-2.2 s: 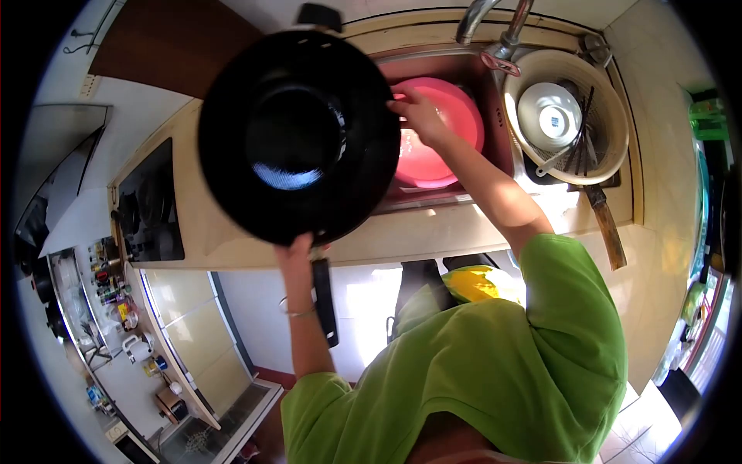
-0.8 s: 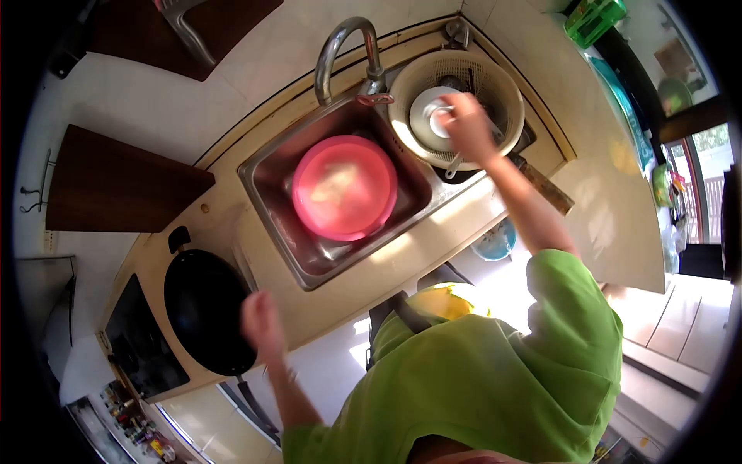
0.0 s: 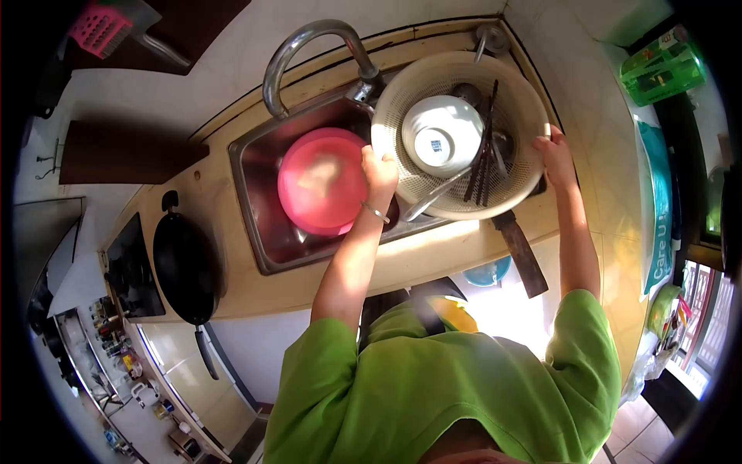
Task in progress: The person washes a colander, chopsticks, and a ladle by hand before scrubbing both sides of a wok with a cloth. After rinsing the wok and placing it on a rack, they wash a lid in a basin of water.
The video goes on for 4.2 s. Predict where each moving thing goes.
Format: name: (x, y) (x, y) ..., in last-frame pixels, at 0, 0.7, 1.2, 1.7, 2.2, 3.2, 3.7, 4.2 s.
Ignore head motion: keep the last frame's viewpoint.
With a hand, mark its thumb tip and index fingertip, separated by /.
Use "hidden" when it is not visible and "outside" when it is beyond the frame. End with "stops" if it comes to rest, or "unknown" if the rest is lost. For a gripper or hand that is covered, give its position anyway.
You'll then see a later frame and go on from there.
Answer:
beige colander with bowls and utensils: (460, 136) (419, 204) (208, 264) (191, 261) (197, 251) (180, 271) stops
black wok with wooden handle: (510, 220) (510, 220) (510, 220) (510, 220) (510, 220) (462, 159) (462, 150) (439, 193)
left hand: (386, 154)/(375, 149) (317, 237)/(311, 226) (162, 311)/(162, 307) (160, 296)/(165, 295) (155, 300)/(157, 299) (245, 302)/(235, 289) (283, 291)/(277, 275) (335, 227)/(358, 218)
right hand: (536, 139)/(532, 130) (525, 218)/(522, 194) (217, 272)/(214, 252) (195, 262)/(205, 253) (255, 233)/(269, 215) (509, 193)/(503, 178) (516, 181)/(511, 166) (495, 281)/(495, 255)

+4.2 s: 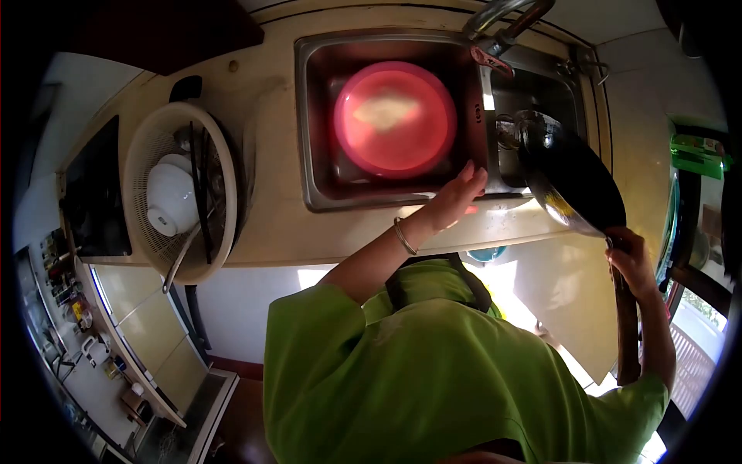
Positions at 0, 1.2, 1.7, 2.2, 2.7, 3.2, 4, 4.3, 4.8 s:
black wok with wooden handle: (568, 174) (362, 158) (419, 121) (411, 110) (410, 113) (381, 113) (391, 114) (383, 117) (387, 121)
white dishcloth: (386, 113) (386, 113) (386, 113) (404, 100) (412, 87) (389, 106) (403, 181) (407, 126) (337, 122)
left hand: (481, 174)/(471, 170) (368, 144)/(393, 178) (387, 172)/(397, 185) (392, 177)/(398, 182) (383, 182)/(388, 186) (371, 185)/(376, 187) stops
right hand: (610, 253)/(606, 235) (376, 158)/(376, 160) (392, 168)/(390, 166) (397, 95)/(396, 91) (410, 99)/(410, 94) (375, 116)/(373, 105) (403, 179)/(396, 174) (402, 139)/(397, 128) (338, 125)/(346, 112)

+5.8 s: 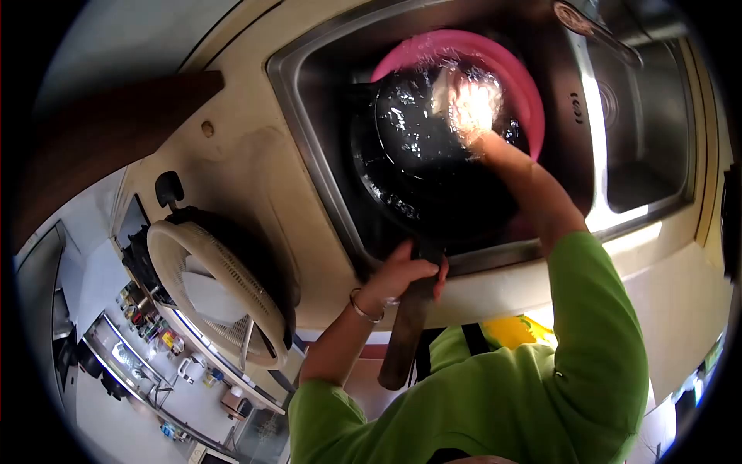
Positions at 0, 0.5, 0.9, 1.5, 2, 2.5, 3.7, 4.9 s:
black wok with wooden handle: (441, 153) (436, 148) (443, 153) (446, 162) (435, 150) (447, 163) (523, 186) (453, 137)
white dishcloth: (461, 93) (387, 93) (365, 121) (475, 214) (450, 100) (373, 182) (536, 150) (492, 107)
left hand: (434, 267)/(443, 253) (433, 267)/(443, 258) (433, 269)/(441, 265) (430, 268)/(442, 254) (429, 264)/(441, 253) (430, 265)/(441, 256) (504, 222)/(490, 199) (361, 123)/(351, 100)
right hand: (450, 99)/(452, 76) (374, 108)/(356, 95) (372, 126)/(348, 102) (489, 213)/(477, 210) (446, 105)/(442, 99) (382, 196)/(375, 181) (552, 194)/(550, 160) (501, 92)/(478, 86)

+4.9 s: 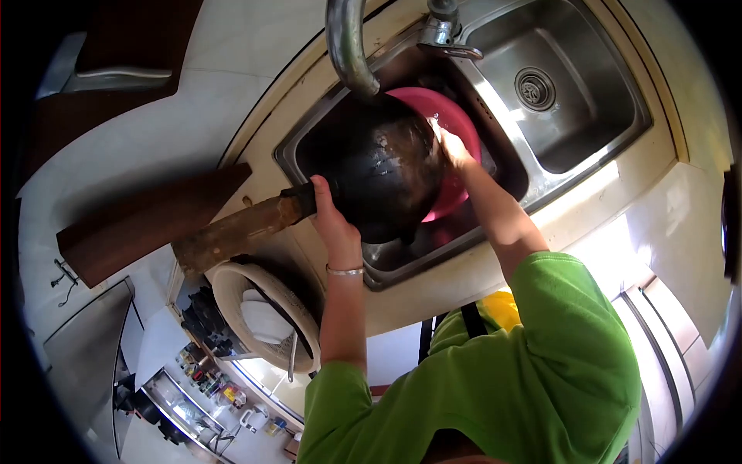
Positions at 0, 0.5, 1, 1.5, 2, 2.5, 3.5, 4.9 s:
black wok with wooden handle: (377, 168) (382, 183) (387, 187) (388, 200) (401, 198) (404, 194) (408, 184) (402, 167)
white dishcloth: (436, 133) (441, 174) (352, 147) (355, 144) (425, 194) (429, 135) (472, 193) (464, 171)
left hand: (317, 177)/(318, 166) (305, 179)/(334, 160) (335, 171)/(345, 158) (312, 200)/(333, 179) (326, 198)/(347, 180) (341, 208)/(353, 193) (342, 202)/(357, 182) (335, 184)/(347, 168)
right hand: (437, 120)/(421, 122) (442, 188)/(440, 178) (353, 170)/(338, 153) (330, 190)/(323, 175) (436, 220)/(420, 197) (426, 127)/(424, 133) (475, 207)/(479, 178) (471, 179)/(476, 169)

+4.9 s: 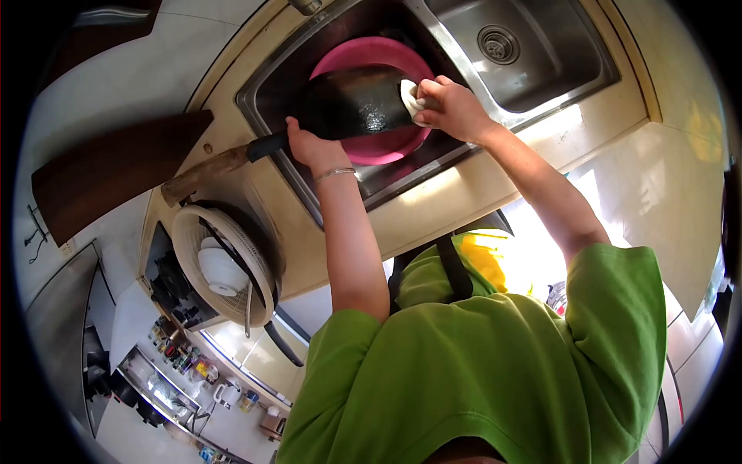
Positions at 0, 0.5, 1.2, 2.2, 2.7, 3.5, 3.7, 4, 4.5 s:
black wok with wooden handle: (354, 102) (355, 116) (342, 129) (320, 143) (270, 132) (274, 142) (289, 135) (300, 141) (306, 138)
white dishcloth: (413, 100) (404, 114) (318, 84) (293, 113) (176, 176) (200, 165) (215, 161) (173, 185) (212, 169)
left hand: (287, 117)/(300, 104) (293, 133)/(305, 122) (298, 147)/(302, 142) (204, 210)/(219, 162) (192, 166)/(195, 119) (191, 156)/(200, 116) (193, 153)/(206, 114) (184, 179)/(186, 134) (200, 172)/(202, 135)
right hand: (421, 108)/(426, 99) (411, 136)/(411, 125) (317, 84)/(317, 89) (289, 101)/(290, 103) (183, 164)/(158, 152) (218, 164)/(191, 156) (229, 162)/(207, 151) (195, 187)/(172, 176) (217, 184)/(193, 177)

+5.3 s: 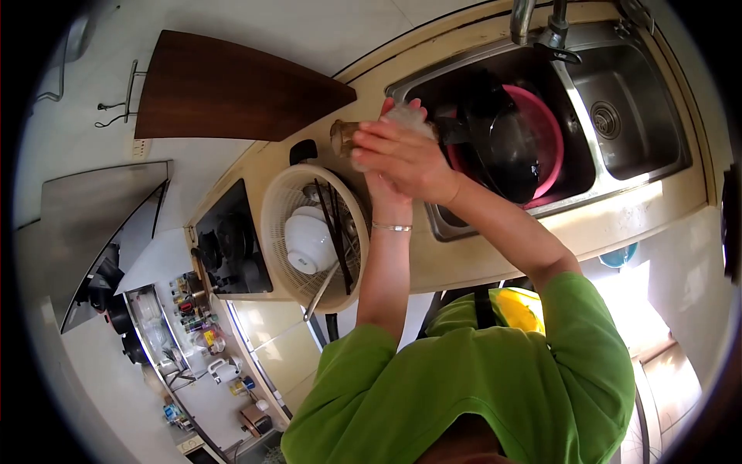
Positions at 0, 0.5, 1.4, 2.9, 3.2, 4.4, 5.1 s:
black wok with wooden handle: (499, 139) (512, 138) (500, 127) (507, 124) (479, 130) (536, 126) (456, 78)
white dishcloth: (400, 125) (403, 147) (513, 126) (483, 194) (492, 170) hidden hidden
left hand: (358, 135)/(390, 102) (351, 138)/(393, 112) (405, 158)/(414, 159) (478, 168)/(476, 179) (490, 170)/(491, 182) (517, 252)/(535, 241) (497, 199)/(501, 180)
right hand: (382, 166)/(361, 152) (423, 150)/(412, 138) (513, 135)/(510, 124) (492, 203)/(477, 200) (499, 177)/(494, 173) (564, 85)/(561, 70) (575, 59)/(578, 54)

